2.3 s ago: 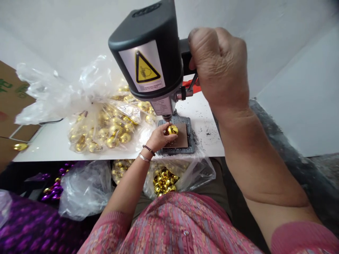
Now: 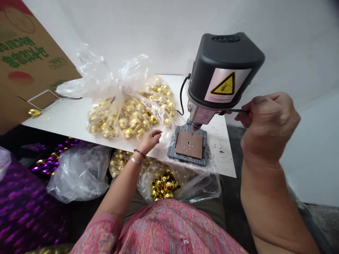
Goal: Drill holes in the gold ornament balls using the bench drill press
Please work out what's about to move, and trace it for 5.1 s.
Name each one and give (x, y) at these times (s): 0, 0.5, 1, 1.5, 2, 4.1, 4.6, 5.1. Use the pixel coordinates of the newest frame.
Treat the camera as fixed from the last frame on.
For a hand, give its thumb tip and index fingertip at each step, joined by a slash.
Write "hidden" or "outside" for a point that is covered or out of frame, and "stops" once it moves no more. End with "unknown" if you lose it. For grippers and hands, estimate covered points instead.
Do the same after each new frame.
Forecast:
drill press feed lever with red grip: (243, 111) (243, 111) (243, 101) (243, 92) (244, 92) (244, 110) (241, 111) hidden
gold ornament ball: hidden hidden (172, 143) (184, 138) (190, 138) hidden hidden hidden
left hand: (163, 134)/(164, 134) (173, 125)/(170, 124) (173, 142)/(175, 137) (190, 141)/(187, 135) (193, 144)/(190, 133) (160, 144)/(162, 140) (158, 126)/(157, 121) (166, 144)/(169, 141)

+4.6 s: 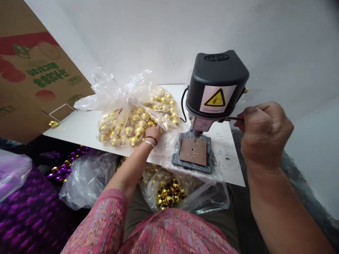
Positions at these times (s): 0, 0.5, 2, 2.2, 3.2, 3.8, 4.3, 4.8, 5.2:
drill press feed lever with red grip: (238, 119) hidden hidden (242, 114) (229, 140) (240, 118) (240, 119) (241, 109) (242, 101)
gold ornament ball: hidden (171, 152) (194, 146) (193, 146) (194, 146) (181, 177) hidden hidden hidden
gold ornament ball: hidden hidden hidden hidden hidden hidden hidden (178, 151) (188, 144)
left hand: (162, 134)/(161, 129) (170, 152)/(173, 148) (198, 153)/(195, 139) (198, 153)/(195, 139) (198, 154)/(197, 142) (183, 183)/(186, 166) (164, 129)/(167, 126) (180, 156)/(180, 146) (193, 147)/(187, 144)

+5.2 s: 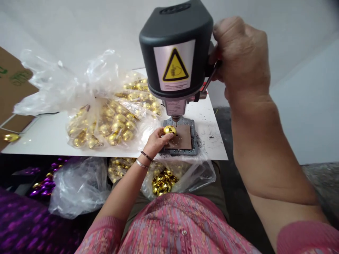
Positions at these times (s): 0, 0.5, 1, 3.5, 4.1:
drill press feed lever with red grip: (213, 73) (211, 73) (214, 100) (211, 96) (208, 98)
clear plastic bag of gold balls: (108, 114) (108, 114) (108, 114) (114, 107) (110, 113)
gold ornament ball: (169, 132) (176, 133) (177, 132) hidden hidden
gold ornament ball: hidden hidden hidden (137, 133) (147, 134)
left hand: (175, 134)/(170, 132) (179, 138)/(173, 127) (180, 138)/(174, 128) (83, 123)/(86, 127) (153, 137)/(149, 132)
right hand: (221, 18)/(215, 50) (226, 12)/(216, 50) (209, 97)/(214, 102) (216, 88)/(215, 94) (215, 92)/(215, 97)

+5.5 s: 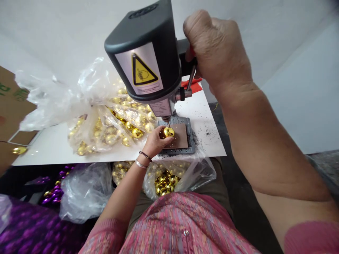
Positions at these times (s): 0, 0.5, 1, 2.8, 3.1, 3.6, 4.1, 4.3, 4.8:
drill press feed lever with red grip: (192, 71) (194, 93) (196, 115) (196, 95) (195, 96) (192, 96) stops
gold ornament ball: hidden hidden hidden (151, 127) (152, 148) (158, 142) (155, 162) (150, 169) (155, 166)
left hand: (173, 138)/(169, 129) (176, 138)/(174, 128) (177, 138)/(176, 129) (154, 132)/(150, 123) (149, 148)/(154, 139) (153, 139)/(160, 139) (157, 174)/(153, 150) (153, 174)/(151, 160) (145, 162)/(152, 153)

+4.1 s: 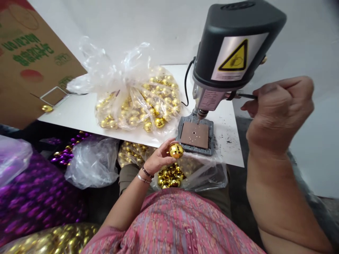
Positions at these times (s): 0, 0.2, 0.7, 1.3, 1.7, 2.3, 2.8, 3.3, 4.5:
drill press feed lever with red grip: (250, 97) (252, 97) (251, 96) (251, 97) (257, 89) (259, 81) (260, 75) (247, 114) (258, 91)
gold ornament ball: (176, 150) (166, 156) (174, 154) (184, 151) (185, 131) (191, 127) (195, 129) (196, 130) hidden
left hand: (176, 161)/(175, 139) (169, 162)/(168, 148) (166, 148)/(172, 142) (180, 152)/(183, 141) (188, 129)/(183, 125) (196, 129)/(191, 121) (199, 136)/(195, 122) (198, 136)/(197, 123) (173, 149)/(173, 141)
right hand: (267, 88)/(264, 94) (268, 91)/(261, 93) (266, 88)/(260, 96) (267, 88)/(259, 96) (278, 65)/(270, 83) unknown

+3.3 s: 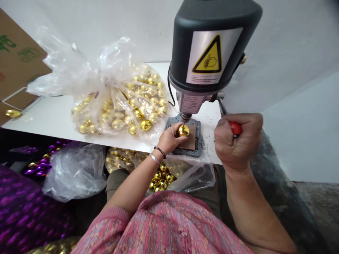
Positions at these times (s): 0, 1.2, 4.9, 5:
drill press feed lever with red grip: (228, 118) (236, 94) hidden (235, 75)
left hand: (185, 138)/(183, 124) (159, 154)/(160, 145) (185, 137)/(182, 123) (185, 137)/(183, 123)
right hand: (221, 122)/(223, 121) (259, 71)/(246, 89) unknown

